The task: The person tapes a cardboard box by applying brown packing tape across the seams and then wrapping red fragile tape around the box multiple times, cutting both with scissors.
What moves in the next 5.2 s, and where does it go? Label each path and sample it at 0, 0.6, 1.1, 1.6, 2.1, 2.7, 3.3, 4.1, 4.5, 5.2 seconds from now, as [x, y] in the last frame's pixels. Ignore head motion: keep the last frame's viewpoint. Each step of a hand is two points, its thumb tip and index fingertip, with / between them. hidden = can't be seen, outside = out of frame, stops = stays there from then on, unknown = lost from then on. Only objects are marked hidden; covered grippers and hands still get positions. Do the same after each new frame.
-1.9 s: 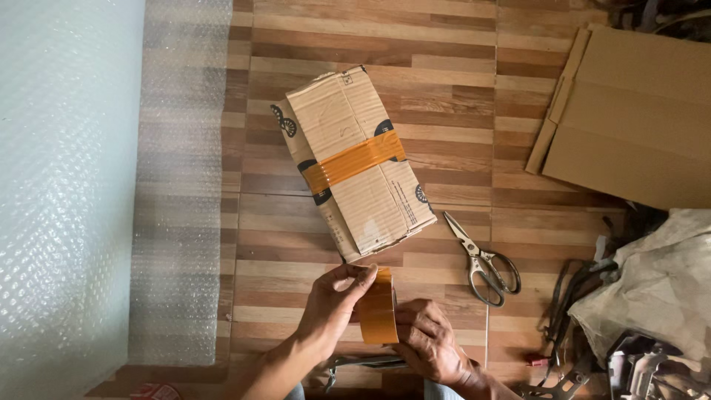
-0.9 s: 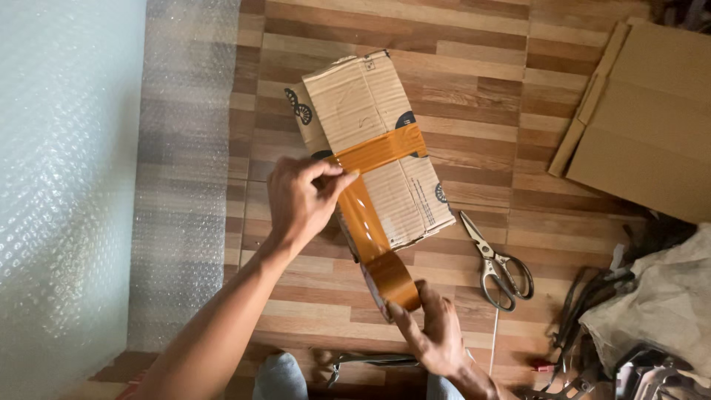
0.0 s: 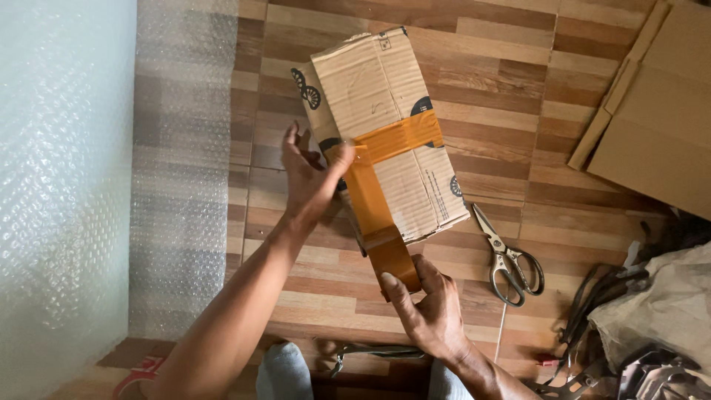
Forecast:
cardboard box: [381, 140] [382, 140] [387, 137] [385, 144] [385, 144] [442, 155] [519, 71] [437, 96] [420, 41] [406, 17]
roll of brown packing tape: [392, 263] [405, 281] [402, 280] [405, 281] [411, 279] [466, 306] hidden [419, 307] [418, 254] [374, 200]
left hand: [348, 151]/[297, 130] [359, 143]/[332, 115] [341, 140]/[315, 120] [383, 212]/[386, 169] [380, 227]/[347, 198] [342, 189]/[397, 237] [387, 197]/[229, 61] [411, 173]/[333, 69] [389, 133]/[302, 18] [353, 161]/outside
right hand: [386, 279]/[392, 274] [410, 288]/[415, 293] [408, 283]/[410, 285] [409, 289]/[410, 276] [417, 284]/[413, 286] [471, 300]/[449, 272] [379, 20]/[358, 79] [472, 231]/[446, 238] [438, 212]/[426, 224] [398, 197]/[380, 184]

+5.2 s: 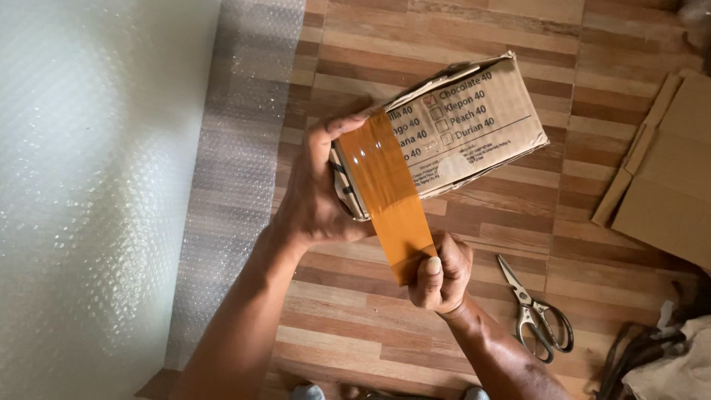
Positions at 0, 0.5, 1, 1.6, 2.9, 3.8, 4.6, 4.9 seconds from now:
cardboard box: [440, 133] [421, 176] [399, 207] [395, 209] [388, 201] [390, 216] [444, 224] [434, 163]
roll of brown packing tape: [414, 261] [393, 209] [322, 161] [429, 320] [428, 322] [428, 358] stops
left hand: [396, 229]/[358, 118] [367, 156]/[341, 109] [300, 158]/[312, 146] [305, 158]/[307, 152] [404, 266]/[396, 225] [366, 278]/[350, 259] [430, 294]/[326, 214] [423, 241]/[324, 182]
right hand: [430, 258]/[414, 245] [409, 184]/[390, 207] [329, 133]/[334, 155] [445, 314]/[442, 330] [435, 315]/[434, 324] [486, 279]/[486, 249] [483, 192]/[528, 159] [426, 320]/[423, 222]

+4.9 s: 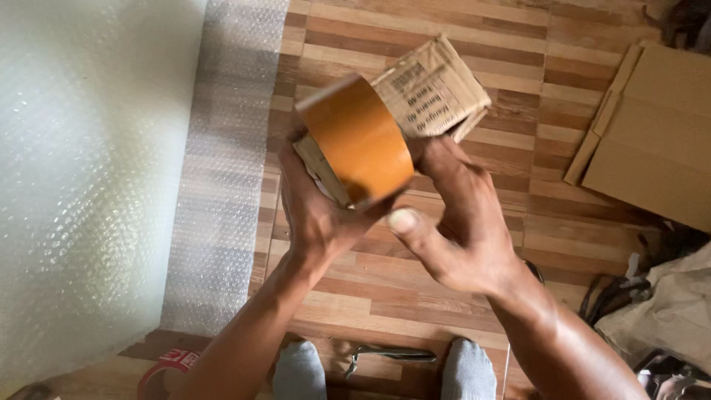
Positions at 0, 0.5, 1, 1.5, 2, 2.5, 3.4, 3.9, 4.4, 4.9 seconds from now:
cardboard box: [411, 111] [391, 104] [383, 109] [383, 102] [383, 161] [390, 188] [409, 210] [401, 202] stops
roll of brown packing tape: [355, 141] [431, 223] [406, 252] [381, 228] [377, 205] [340, 207] [445, 309] [437, 309] [428, 303] [424, 304]
metal scissors with dark handles: [533, 270] [533, 270] [533, 270] [533, 270] [533, 270] [533, 270] [533, 270] [533, 270] [533, 270] [507, 277]
left hand: [402, 186]/[309, 127] [389, 166]/[313, 112] [379, 174]/[307, 115] [376, 173]/[304, 106] [339, 151]/[310, 113] [301, 140]/[295, 131] [378, 151]/[347, 109] [422, 220]/[412, 165] [404, 166]/[397, 141] [402, 257]/[399, 263]
right hand: [400, 218]/[399, 145] [453, 218]/[439, 240] [416, 249]/[409, 242] [382, 224]/[379, 229] [374, 191]/[372, 206] [331, 194]/[336, 204] [450, 303]/[448, 313] [438, 303]/[440, 298] [428, 293]/[429, 305] [510, 288]/[527, 275]

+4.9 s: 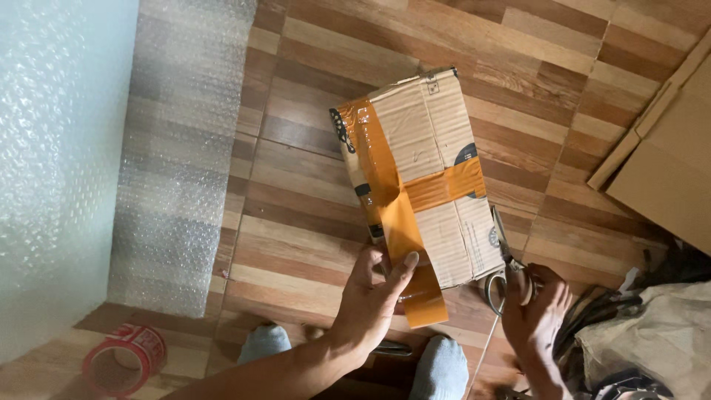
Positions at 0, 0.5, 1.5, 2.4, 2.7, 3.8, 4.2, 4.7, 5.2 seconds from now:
roll of brown packing tape: [421, 294] [424, 292] [420, 295] [348, 343] [344, 343] [403, 337] [447, 295] [454, 251] [449, 249]
metal scissors with dark handles: [509, 264] [542, 253] [484, 208] [539, 146] stops
left hand: [410, 255]/[401, 249] [410, 250]/[411, 251] [406, 256]/[414, 256] [355, 309]/[355, 292] [350, 312]/[349, 291] [401, 287]/[398, 284] [446, 185]/[430, 182] [457, 146]/[447, 139] [443, 121]/[434, 96]
right hand: [511, 278]/[531, 267] [551, 293]/[543, 268] [486, 239]/[494, 217] [448, 245]/[458, 173] [447, 299]/[395, 202] [426, 379]/[426, 370] [456, 318]/[451, 303] [461, 259]/[455, 258] [460, 246]/[452, 252]

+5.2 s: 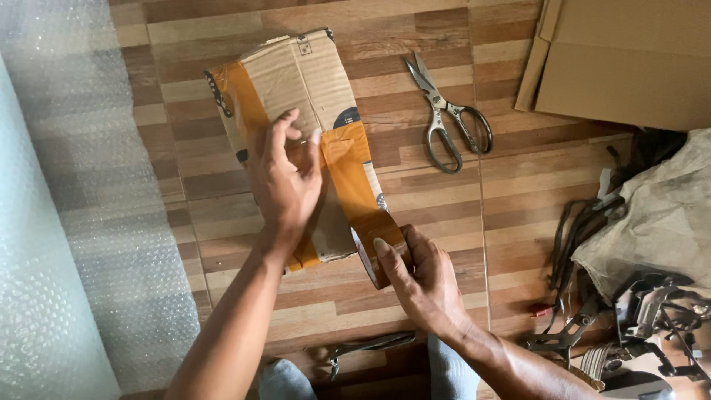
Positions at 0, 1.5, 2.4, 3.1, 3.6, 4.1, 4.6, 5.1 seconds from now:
cardboard box: [302, 144] [304, 156] [293, 229] [270, 95] [281, 92] [234, 111] [251, 106] [256, 127]
roll of brown packing tape: [381, 250] [373, 282] [419, 287] [396, 260] [372, 205] [269, 106] [221, 0] [248, 91]
left hand: [322, 134]/[302, 116] [278, 270]/[271, 227] [369, 285]/[236, 248] [329, 152]/[178, 21] [296, 138]/[199, 27] [211, 45]/outside [256, 72]/[215, 11] [257, 79]/[221, 27]
right hand: [381, 247]/[385, 252] [402, 265]/[397, 209] [426, 265]/[435, 104] [457, 212]/[441, 240] [407, 184]/[392, 200] [299, 21]/[301, 86] outside [266, 59]/[270, 67]

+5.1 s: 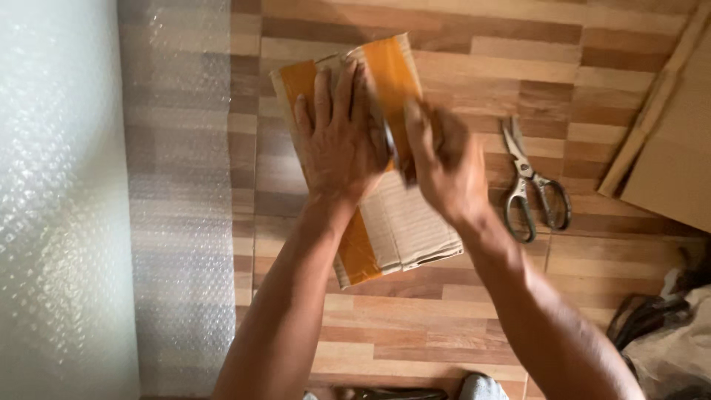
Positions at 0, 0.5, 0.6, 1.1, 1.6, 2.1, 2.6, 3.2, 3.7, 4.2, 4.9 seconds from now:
cardboard box: [367, 161] [371, 156] [369, 153] [366, 151] [366, 151] [370, 145] [439, 257] [424, 130] [436, 97] [447, 92] [413, 174]
roll of brown packing tape: [397, 139] [452, 303] [450, 297] [443, 281] [433, 281] [440, 279] [553, 384] outside [635, 327] [507, 244] [536, 264]
left hand: [375, 117]/[358, 65] [365, 118]/[358, 58] [364, 119]/[356, 58] [397, 121]/[376, 66] [411, 299]/[423, 261] [330, 252]/[340, 219] [348, 372]/[326, 273] [512, 198]/[437, 49] [470, 173]/[415, 33] [460, 165]/[435, 24] [398, 175]/[367, 144]
right hand: [416, 111]/[403, 113] [469, 291]/[456, 305] [463, 284]/[449, 297] [444, 266]/[439, 283] [441, 259]/[435, 274] [477, 259]/[453, 210] outside/[589, 280] outside/[657, 180] outside/[594, 238] [530, 234]/[492, 236] [569, 234]/[539, 259]

